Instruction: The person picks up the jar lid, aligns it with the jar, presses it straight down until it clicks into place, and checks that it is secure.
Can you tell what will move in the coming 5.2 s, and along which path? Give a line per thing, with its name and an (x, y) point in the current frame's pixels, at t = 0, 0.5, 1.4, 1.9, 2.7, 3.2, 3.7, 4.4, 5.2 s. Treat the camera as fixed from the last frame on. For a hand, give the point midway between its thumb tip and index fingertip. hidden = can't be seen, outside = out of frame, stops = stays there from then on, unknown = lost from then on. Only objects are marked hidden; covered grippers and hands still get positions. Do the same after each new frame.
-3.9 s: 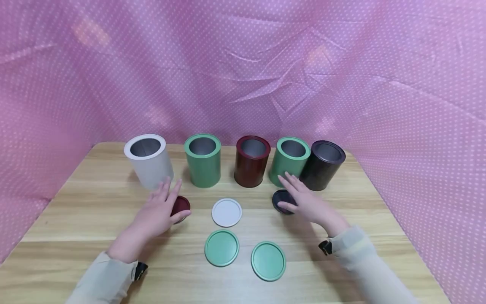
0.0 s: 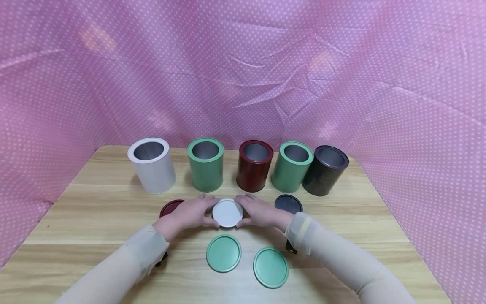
white round jar lid: (227, 213) (225, 207) (214, 195) (203, 186) (174, 167) (160, 158) (150, 151) (145, 147) (146, 148)
left hand: (219, 213) (217, 207) (203, 193) (191, 186) (161, 169) (146, 161) (136, 153) (131, 147) (133, 148)
right hand: (231, 213) (228, 207) (219, 194) (210, 184) (183, 167) (166, 159) (157, 150) (152, 144) (152, 145)

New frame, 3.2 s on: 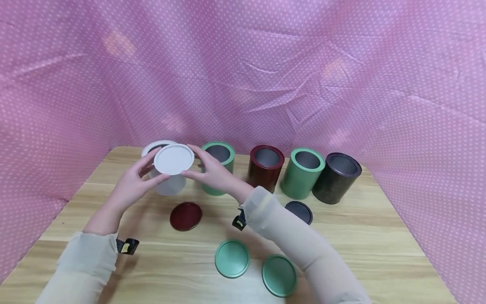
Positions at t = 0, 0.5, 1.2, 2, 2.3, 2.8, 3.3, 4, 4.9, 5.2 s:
white round jar lid: (174, 159) (164, 151) (160, 147) (161, 148) stops
left hand: (161, 161) (151, 153) (147, 147) (149, 148) (150, 149) stops
right hand: (180, 159) (172, 151) (166, 145) (166, 146) stops

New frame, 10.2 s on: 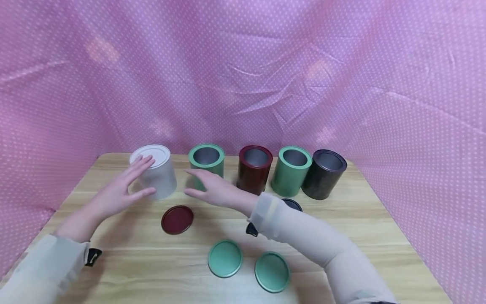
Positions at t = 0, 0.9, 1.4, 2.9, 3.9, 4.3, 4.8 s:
green round jar lid: (226, 258) (226, 258) (226, 258) (226, 258) (224, 256) (224, 256) (225, 248)
left hand: (153, 174) (205, 226) (212, 242) (218, 257) (216, 253) (216, 254) (215, 245)
right hand: (183, 180) (228, 222) (229, 242) (230, 256) (227, 253) (228, 254) (227, 244)

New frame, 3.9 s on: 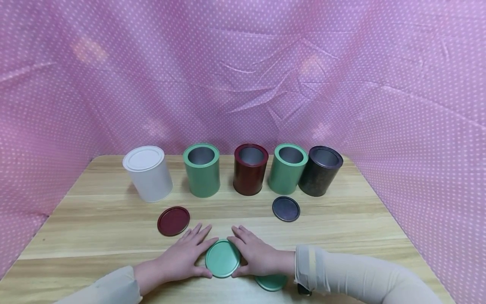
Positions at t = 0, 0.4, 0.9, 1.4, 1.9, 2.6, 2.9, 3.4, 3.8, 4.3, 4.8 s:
green round jar lid: (222, 258) (223, 258) (223, 250) (224, 244) (221, 229) (217, 211) (214, 203) (212, 193) (207, 179) (202, 165) (199, 156)
left hand: (214, 255) (214, 256) (213, 247) (215, 241) (212, 227) (207, 211) (203, 204) (201, 194) (196, 180) (189, 167) (188, 158)
right hand: (225, 255) (226, 256) (226, 246) (227, 241) (224, 226) (223, 207) (221, 200) (216, 192) (212, 179) (207, 165) (203, 156)

